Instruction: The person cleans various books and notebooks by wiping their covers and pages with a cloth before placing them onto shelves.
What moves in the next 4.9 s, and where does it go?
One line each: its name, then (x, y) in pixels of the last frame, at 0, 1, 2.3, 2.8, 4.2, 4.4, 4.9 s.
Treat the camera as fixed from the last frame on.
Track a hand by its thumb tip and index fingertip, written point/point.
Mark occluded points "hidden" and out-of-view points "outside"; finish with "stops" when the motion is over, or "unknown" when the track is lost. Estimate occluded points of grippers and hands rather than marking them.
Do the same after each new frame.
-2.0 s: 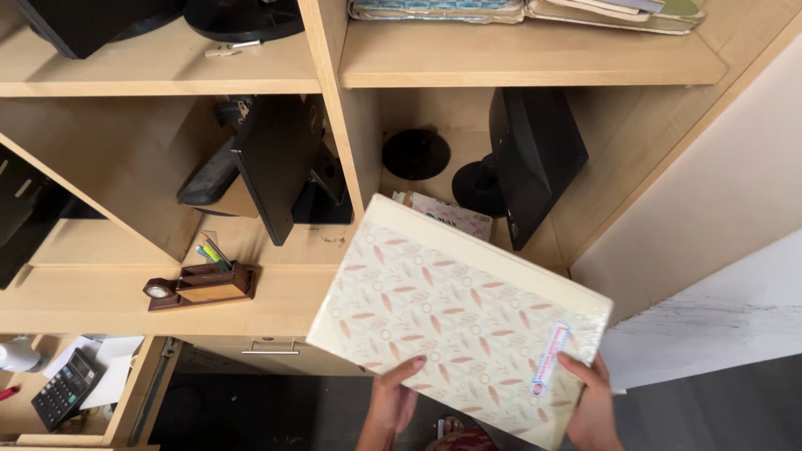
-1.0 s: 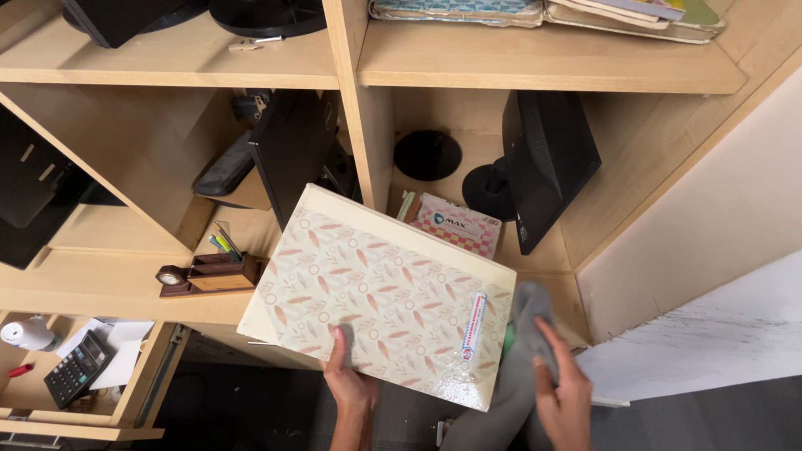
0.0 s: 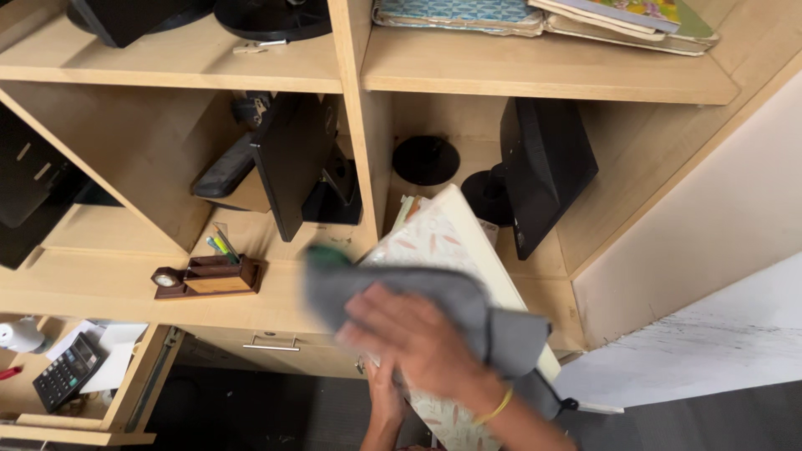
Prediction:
cream leaf-patterned book: (445, 269) (430, 278) (661, 5) outside (662, 20) stops
gray and green cloth: (426, 319) (601, 286) (721, 104) (707, 44) (515, 323) (521, 342) (531, 330)
pink checkered register with yellow-green pages: (414, 210) (414, 210) (414, 210) (414, 210) (447, 310) (451, 309) (475, 321)
left hand: (384, 344)/(377, 325) (331, 310)/(368, 271) (428, 317)/(437, 306) (385, 341)/(396, 327) (419, 352)/(411, 351) (429, 355)/(416, 336) (441, 370)/(417, 342)
right hand: (403, 317)/(353, 315) (631, 317)/(594, 301) (660, 115)/(650, 54) (583, 42)/outside (521, 318)/(531, 311) (517, 334)/(533, 324) (530, 346)/(526, 339)

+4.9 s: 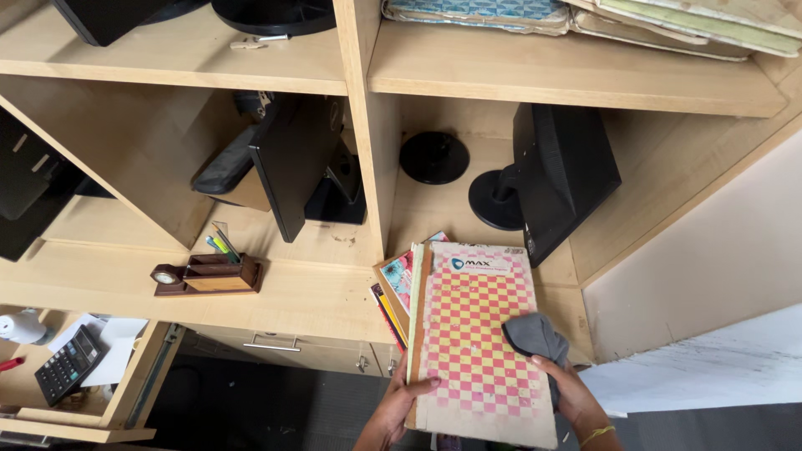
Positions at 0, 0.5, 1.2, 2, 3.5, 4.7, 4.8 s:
gray and green cloth: (536, 341) (526, 355) (563, 344) (469, 258) hidden (536, 380) (540, 382)
pink checkered register with yellow-green pages: (479, 341) (466, 352) (458, 348) (469, 357) (459, 323) (411, 379) (422, 367)
left hand: (441, 385)/(417, 351) (437, 387)/(435, 376) (443, 397)/(430, 373) (439, 407)/(431, 372) (420, 383)/(420, 349) (382, 369)/(387, 340) (340, 370)/(369, 350)
right hand: (535, 358)/(531, 349) (516, 356)/(513, 351) (605, 315)/(589, 297) (452, 275)/(454, 229) (534, 362)/(513, 366) (537, 408)/(515, 380) (531, 403)/(513, 378)

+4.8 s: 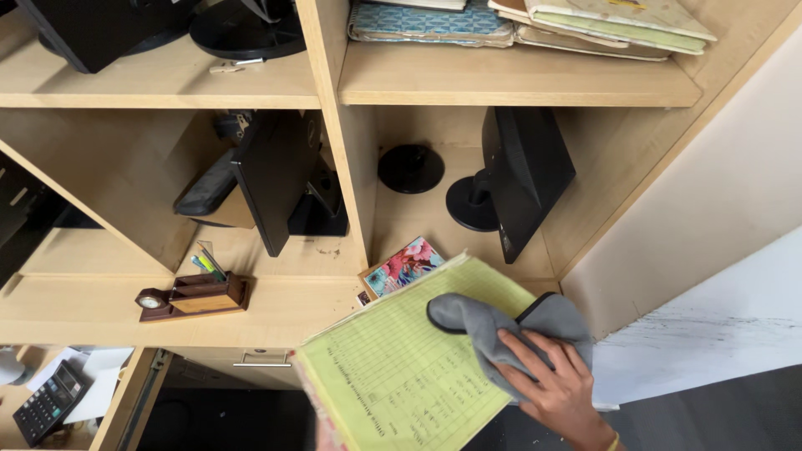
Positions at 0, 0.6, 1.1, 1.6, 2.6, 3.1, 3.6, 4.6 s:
gray and green cloth: (511, 336) (474, 339) (461, 261) (405, 356) (507, 270) stops
pink checkered register with yellow-green pages: (414, 357) (407, 340) (419, 343) (416, 314) (391, 357) (439, 359) (486, 351) outside
left hand: (334, 366)/(363, 347) (359, 391)/(371, 364) (365, 408)/(380, 378) (357, 393)/(369, 374) (307, 432)/(319, 382) (314, 396)/(334, 359) (329, 314)/(372, 302) (371, 313)/(401, 294)
right hand: (518, 383)/(500, 360) (486, 383)/(472, 354) (454, 300)/(441, 277) (398, 393)/(383, 370) (493, 319)/(490, 279) (522, 347)/(509, 324) (595, 369)/(585, 343) outside

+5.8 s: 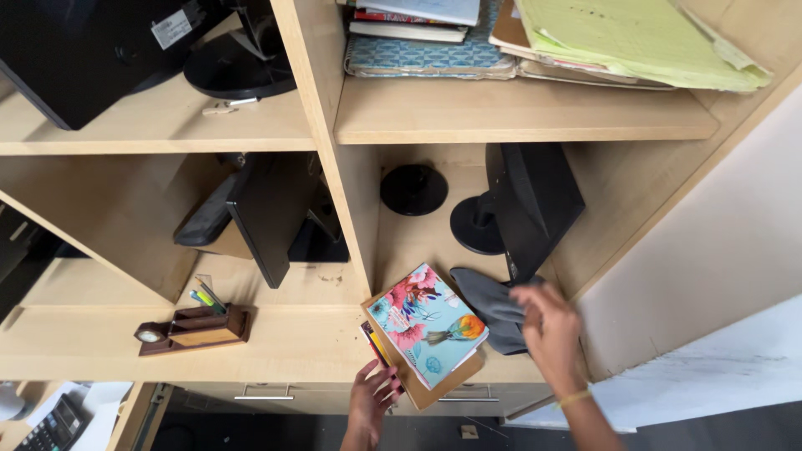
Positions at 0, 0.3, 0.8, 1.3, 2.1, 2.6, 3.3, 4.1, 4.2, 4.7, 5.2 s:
gray and green cloth: (499, 307) (499, 307) (499, 307) (499, 307) (499, 307) (531, 333) (433, 344) (433, 367) (434, 367) (525, 362) (518, 355)
colorful floral notebook: (427, 323) (427, 323) (426, 326) (421, 353) (409, 371) (409, 374) (487, 368) (389, 312) (385, 311) (452, 318) (431, 320)
left hand: (379, 375)/(377, 363) (400, 368)/(395, 353) (410, 374)/(394, 354) (396, 371)/(390, 372) (391, 384)/(388, 368) (394, 398)/(387, 371) (434, 388)/(429, 367) (390, 344)/(399, 331) (387, 336)/(392, 323) (403, 329)/(362, 291) (381, 317)/(396, 320)
right hand: (535, 309)/(515, 295) (486, 372)/(483, 343) (472, 359)/(477, 333) (487, 373)/(479, 360) (529, 341)/(515, 353) (581, 338)/(567, 323) (400, 371)/(395, 356) (427, 437)/(420, 378) (428, 434)/(420, 388) (523, 334)/(524, 312) (505, 326)/(501, 320)

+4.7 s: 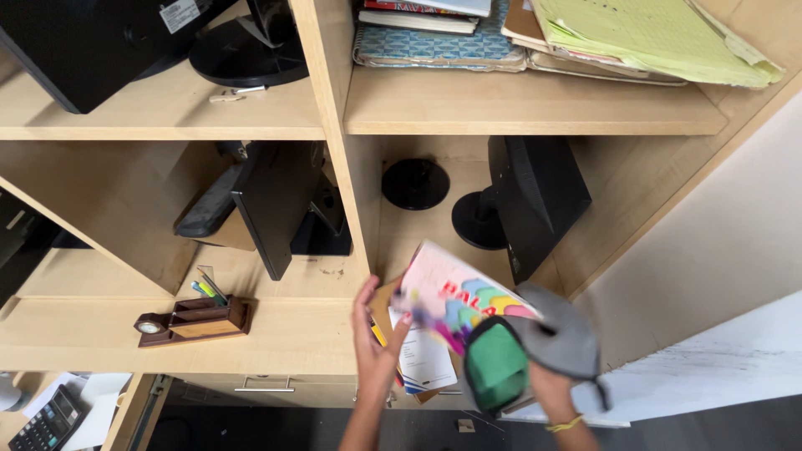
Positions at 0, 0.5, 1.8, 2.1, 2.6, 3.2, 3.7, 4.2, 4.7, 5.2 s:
gray and green cloth: (533, 351) (525, 344) (508, 325) (488, 350) (482, 329) (489, 323) (487, 323) (489, 320) (485, 314) (479, 319)
colorful floral notebook: (461, 307) (440, 309) (425, 337) (405, 327) (416, 245) outside outside outside outside hidden
white and blue booklet: (424, 357) (424, 357) (424, 357) (424, 357) (424, 357) (424, 357) (424, 357) (424, 357) (424, 357) (448, 314)
left hand: (412, 317)/(371, 280) (390, 306)/(405, 310) (379, 352)/(380, 340) (338, 336)/(342, 320) (374, 301)/(369, 276) outside (453, 15)/outside (487, 84)/(478, 0) (417, 369)/(399, 369) (418, 376)/(410, 382)
right hand: (529, 324)/(531, 303) (511, 316)/(507, 311) (506, 288)/(517, 292) (477, 328)/(483, 299) (475, 372)/(474, 340) (477, 378)/(474, 337) (480, 377)/(476, 339) (483, 373)/(481, 339) (478, 357)/(479, 340) (463, 364)/(468, 346)

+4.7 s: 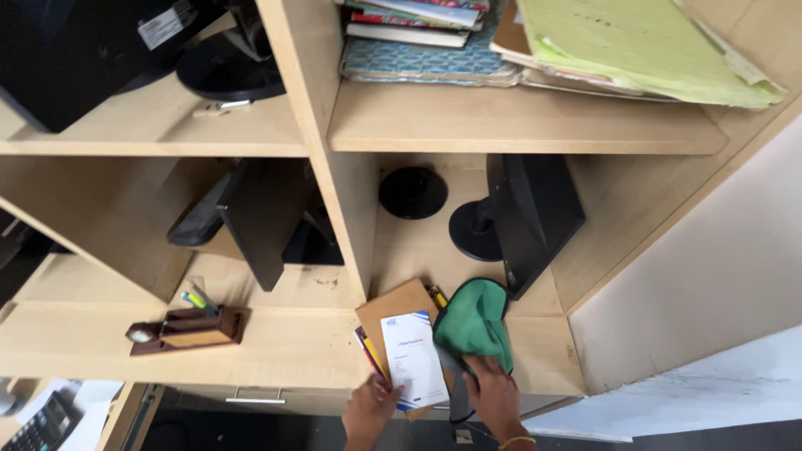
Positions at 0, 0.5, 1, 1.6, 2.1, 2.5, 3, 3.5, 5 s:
gray and green cloth: (474, 332) (467, 338) (467, 336) (480, 359) (476, 353) (484, 362) (484, 359) (471, 361) (451, 370)
white and blue booklet: (414, 360) (404, 360) (411, 369) (406, 372) (400, 394) (411, 399) (411, 407) (393, 397) (348, 349)
left hand: (403, 388)/(386, 388) (404, 395)/(397, 400) (418, 381)/(415, 359) (418, 381)/(410, 355) (459, 405)/(389, 344) (403, 408)/(418, 376) (380, 393)/(417, 377) (406, 375)/(407, 359) (385, 349)/(385, 326)
right hand: (466, 376)/(467, 358) (449, 384)/(454, 366) (472, 349)/(476, 339) (469, 356)/(461, 348) (457, 380)/(451, 357) (476, 362)/(464, 347) (478, 363)/(466, 348) (459, 380)/(452, 378) (402, 419)/(400, 360)

